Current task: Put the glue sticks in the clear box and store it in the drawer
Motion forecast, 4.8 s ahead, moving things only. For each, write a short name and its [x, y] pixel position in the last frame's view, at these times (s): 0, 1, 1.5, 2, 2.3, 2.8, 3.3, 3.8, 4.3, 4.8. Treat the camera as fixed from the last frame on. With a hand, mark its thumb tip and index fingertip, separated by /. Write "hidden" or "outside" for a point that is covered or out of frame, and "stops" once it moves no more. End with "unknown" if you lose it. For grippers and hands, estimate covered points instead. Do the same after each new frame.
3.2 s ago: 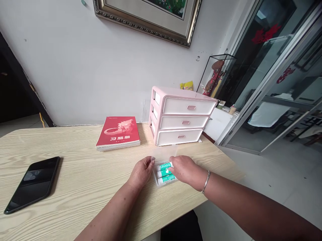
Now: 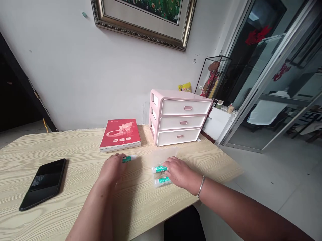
clear plastic box: [164, 174] [164, 174] [164, 174] [164, 174] [164, 174] [164, 174] [174, 165] [186, 153] [184, 154] [184, 154]
green and white glue stick: [128, 159] [120, 156] [120, 156] [120, 156] [121, 156] [123, 156] [124, 155] [121, 152] stops
green and white glue stick: [160, 169] [156, 166] [145, 163] [134, 160] [128, 158] [127, 160] [129, 159] [125, 156] stops
green and white glue stick: [163, 180] [163, 180] [164, 180] [165, 178] [158, 168] [127, 172] [132, 165] [133, 162] [135, 162] [137, 164]
left hand: [125, 162]/[126, 159] [156, 169]/[159, 161] unknown
right hand: [167, 172]/[165, 170] [161, 165]/[158, 162] [170, 184]/[165, 180] [168, 186]/[166, 174] [158, 174]/[157, 170] [133, 172]/[131, 170] [164, 176]/[161, 173] [170, 161]/[167, 157] [138, 152]/[137, 160] [142, 156]/[138, 158]

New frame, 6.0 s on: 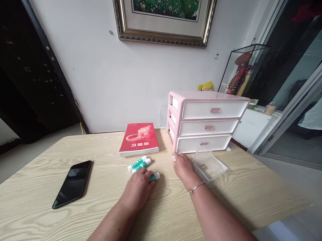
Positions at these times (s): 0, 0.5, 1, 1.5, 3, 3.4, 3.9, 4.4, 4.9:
green and white glue stick: [137, 163] [137, 163] [137, 163] [137, 163] [137, 163] [137, 163] [137, 163] [138, 161] [145, 159]
green and white glue stick: [142, 165] [142, 165] [145, 163] [147, 163] [153, 187] [145, 165] [144, 169] [133, 164] [133, 164]
small white cap: hidden hidden hidden hidden hidden hidden hidden [143, 157] [151, 155]
left hand: [154, 180]/[154, 178] [152, 179]/[152, 176] [147, 170]/[146, 166] [145, 167]/[144, 164] [157, 177]/[157, 190] [145, 165]/[145, 169] [142, 171]/[142, 167] [137, 163]/[135, 159] [144, 165]/[144, 161]
right hand: [174, 160]/[173, 156] [172, 155]/[170, 154] [171, 162]/[172, 163] [165, 157]/[164, 159] [170, 171]/[166, 176] [178, 155]/[175, 155] [181, 169]/[175, 166] [174, 158]/[175, 161] [165, 157]/[163, 161]

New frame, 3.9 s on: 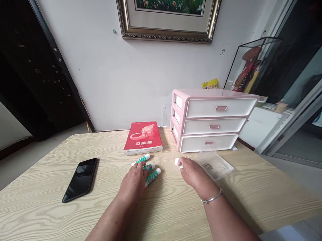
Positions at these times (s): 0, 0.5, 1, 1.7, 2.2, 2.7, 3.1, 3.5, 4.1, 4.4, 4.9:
green and white glue stick: [142, 160] [142, 159] [149, 157] [163, 180] [148, 182] [146, 165] [148, 165] [145, 166] [146, 166] [144, 165] [144, 164]
green and white glue stick: [148, 167] [138, 162] [138, 162] [138, 162] [138, 162] [138, 162] [138, 162] [140, 159] [147, 159] [146, 160] [144, 160]
green and white glue stick: [152, 177] [152, 177] [152, 177] [152, 177] [152, 177] [152, 177] [152, 177] [154, 177] [148, 173] [146, 170] [146, 169]
small white cap: hidden [147, 155] [155, 154] [175, 156] [196, 159] [174, 168] [173, 168] [173, 167] [179, 170] [179, 168] hidden
left hand: [146, 169]/[146, 165] [141, 161]/[139, 157] [148, 163]/[148, 159] [169, 182]/[168, 190] [152, 171]/[157, 179] [147, 167]/[147, 162] [146, 163]/[141, 155] [154, 174]/[148, 159] [148, 180]/[150, 159] [146, 173]/[147, 159] [147, 167]/[146, 157]
right hand: [185, 168]/[179, 166] [178, 157]/[179, 160] [169, 156]/[167, 160] [169, 170]/[162, 171] [192, 154]/[185, 156] [177, 170]/[172, 169] [175, 168]/[173, 159] [175, 170]/[172, 167] [181, 173]/[175, 166] [176, 170]/[173, 161] [169, 166]/[164, 162]

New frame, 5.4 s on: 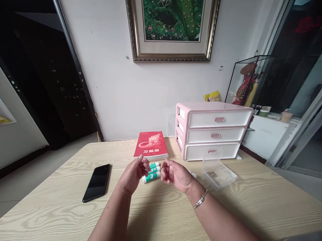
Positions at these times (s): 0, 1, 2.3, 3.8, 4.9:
left hand: [142, 155]/[148, 164] [118, 141]/[134, 167] [116, 139]/[132, 163] [125, 140]/[135, 165] [127, 144]/[135, 168]
right hand: [167, 157]/[163, 168] [179, 136]/[172, 159] [181, 131]/[175, 154] [181, 132]/[175, 156] [177, 140]/[174, 163]

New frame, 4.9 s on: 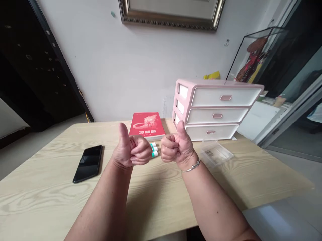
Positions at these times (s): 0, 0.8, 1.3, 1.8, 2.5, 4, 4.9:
green and white glue stick: [154, 154] [154, 154] [154, 154] [156, 154] [156, 156] [162, 153] [162, 154]
small white cap: hidden hidden [183, 156] [182, 154] [165, 152] [163, 150] [165, 152]
left hand: [119, 121]/[132, 149] [126, 123]/[135, 151] [151, 147]/[146, 150] [150, 160]/[151, 155] [153, 160]/[152, 158] [162, 155]/[159, 162] [162, 156]/[162, 158]
right hand: [181, 118]/[177, 143] [179, 121]/[174, 144] [187, 132]/[188, 139] [182, 156]/[177, 151] [166, 152]/[163, 147] [163, 150]/[160, 146] [163, 146]/[162, 150]

